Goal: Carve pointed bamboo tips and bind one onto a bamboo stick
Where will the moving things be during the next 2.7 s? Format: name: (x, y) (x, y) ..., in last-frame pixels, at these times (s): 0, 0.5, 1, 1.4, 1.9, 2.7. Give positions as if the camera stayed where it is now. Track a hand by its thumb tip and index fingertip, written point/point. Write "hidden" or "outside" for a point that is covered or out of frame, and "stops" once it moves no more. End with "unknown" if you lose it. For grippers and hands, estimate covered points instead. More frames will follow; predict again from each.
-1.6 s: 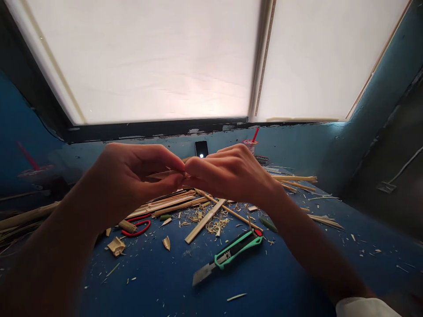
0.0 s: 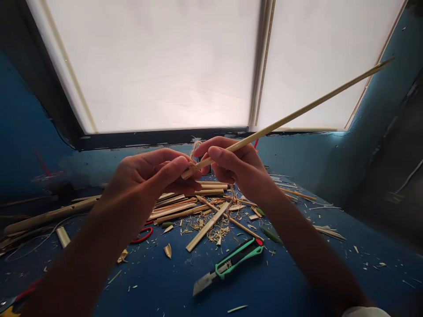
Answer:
long bamboo stick with pointed tip: (281, 122) (225, 137) (234, 128) (200, 167) (282, 179) (278, 170)
piece of twine: (194, 150) (203, 145) (202, 154) (201, 179) (199, 182) (196, 186)
left hand: (195, 163)/(197, 167) (174, 154)/(169, 160) (162, 145)/(155, 151) (176, 177)/(167, 174) (192, 184)/(195, 187) (195, 188)/(194, 187)
right hand: (206, 148)/(197, 159) (250, 116)/(231, 142) (237, 197)/(229, 192) (199, 180)/(190, 172) (193, 192)/(189, 192) (201, 192)/(205, 195)

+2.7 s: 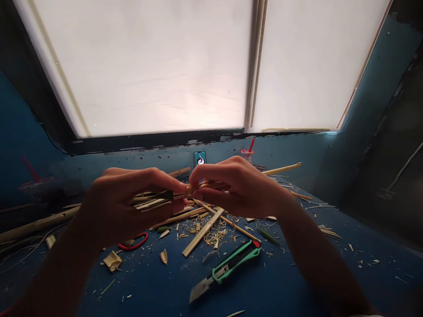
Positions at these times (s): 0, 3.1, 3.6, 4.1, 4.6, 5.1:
long bamboo stick with pointed tip: (271, 173) (258, 155) (233, 160) (269, 181) (265, 186) (270, 183)
piece of twine: (189, 191) (165, 178) (170, 178) (176, 178) (180, 179) (183, 184)
left hand: (189, 193)/(187, 192) (159, 186)/(155, 189) (165, 187)/(166, 187) (169, 189)/(163, 172) (176, 186)/(177, 186) (170, 174)/(171, 203)
right hand: (194, 197)/(198, 200) (177, 185)/(175, 192) (191, 181)/(184, 194) (193, 179)/(181, 186) (179, 183)/(189, 184) (183, 184)/(197, 184)

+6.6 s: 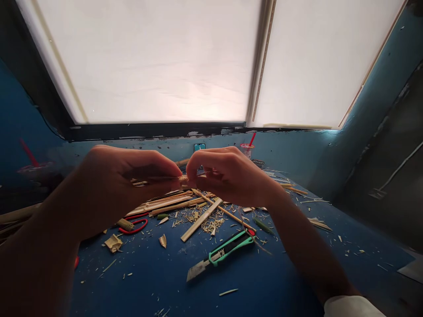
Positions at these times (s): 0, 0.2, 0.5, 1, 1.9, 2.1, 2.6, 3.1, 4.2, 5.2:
long bamboo stick with pointed tip: (188, 181) (187, 180) (282, 185) (207, 180) (188, 187) (185, 181) (184, 177) (260, 168) (207, 179) (186, 184)
piece of twine: (184, 181) (184, 180) (183, 179) (184, 180) (186, 187) (185, 181) (185, 177) (177, 176) (183, 178) (185, 184)
right hand: (191, 179)/(194, 185) (189, 180)/(200, 181) (186, 179)/(194, 181) (181, 181)/(196, 181) (186, 195)/(202, 201) (192, 190)/(194, 187) (188, 171)/(193, 173) (191, 173)/(185, 179) (190, 180)/(194, 184) (176, 193)/(192, 189)

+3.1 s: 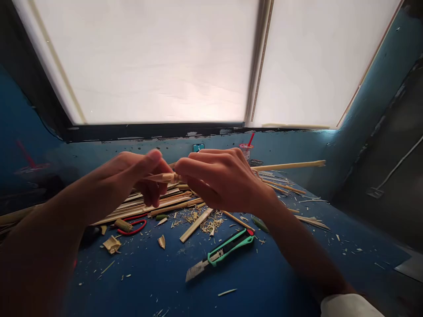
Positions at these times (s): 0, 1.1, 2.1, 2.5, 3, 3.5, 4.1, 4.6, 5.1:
long bamboo stick with pointed tip: (258, 168) (205, 180) (184, 185) (187, 182) (276, 186) (280, 187) (282, 193) (183, 182) (280, 188)
piece of twine: (175, 177) (181, 179) (183, 185) (182, 182) (181, 179) (180, 176) (181, 185) hidden hidden
left hand: (173, 157)/(173, 182) (178, 175)/(175, 185) (177, 188)/(174, 191) (184, 189)/(176, 193) (179, 182)/(179, 183) (178, 176)/(163, 195) (180, 177)/(168, 196) (184, 183)/(166, 195) (182, 180)/(176, 184)
right hand: (189, 173)/(183, 180) (188, 181)/(192, 185) (174, 194)/(190, 189) (190, 186)/(196, 193) (186, 172)/(193, 175) (183, 177)/(189, 177) (176, 194)/(201, 191) (187, 188)/(191, 196) (184, 172)/(195, 177)

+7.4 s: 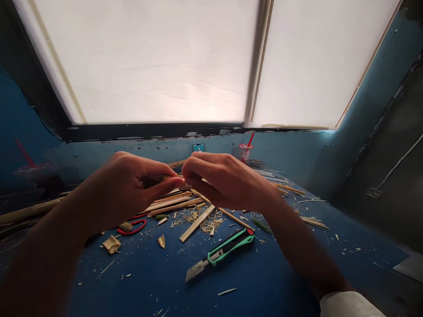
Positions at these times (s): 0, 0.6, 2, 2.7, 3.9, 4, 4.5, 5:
long bamboo stick with pointed tip: (184, 182) (183, 175) (232, 136) (204, 136) (197, 137) (194, 135) (199, 138) (197, 135)
piece of twine: hidden hidden (248, 82) (223, 114) (205, 135) (203, 133) (207, 142) (208, 144)
left hand: (180, 182)/(168, 193) (186, 180)/(186, 175) (238, 151)/(242, 155) (205, 142)/(202, 146) (194, 138)/(195, 156) (199, 139)/(197, 148) (198, 141)/(200, 146) (194, 142)/(193, 151)
right hand: (189, 178)/(192, 185) (186, 176)/(196, 178) (251, 99)/(245, 121) (219, 131)/(222, 140) (212, 157)/(214, 157) (207, 163)/(212, 161) (212, 151)/(220, 154) (217, 148)/(225, 151)

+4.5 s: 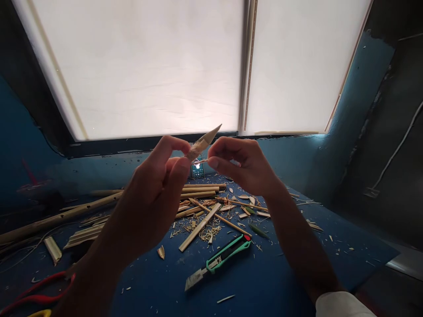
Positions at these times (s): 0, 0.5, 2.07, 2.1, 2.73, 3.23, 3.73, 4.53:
long bamboo stick with pointed tip: (192, 155) (189, 152) (105, 189) (104, 189) (104, 195) (83, 203) (74, 210) (125, 113)
piece of twine: (198, 158) (200, 158) (199, 175) (200, 174) (196, 170) (190, 171) (185, 171) hidden
left hand: (190, 158)/(192, 161) (188, 158)/(187, 165) (190, 183)/(189, 181) (190, 183)/(189, 181) (189, 176)/(188, 176) (187, 180)/(187, 177) (185, 178)/(185, 178) (142, 140)/(149, 142)
right hand: (202, 165)/(210, 166) (207, 162)/(214, 164) (209, 171)/(204, 174) (211, 169)/(204, 171) (208, 169)/(199, 170) (197, 174)/(193, 169) (190, 179)/(186, 169) unknown

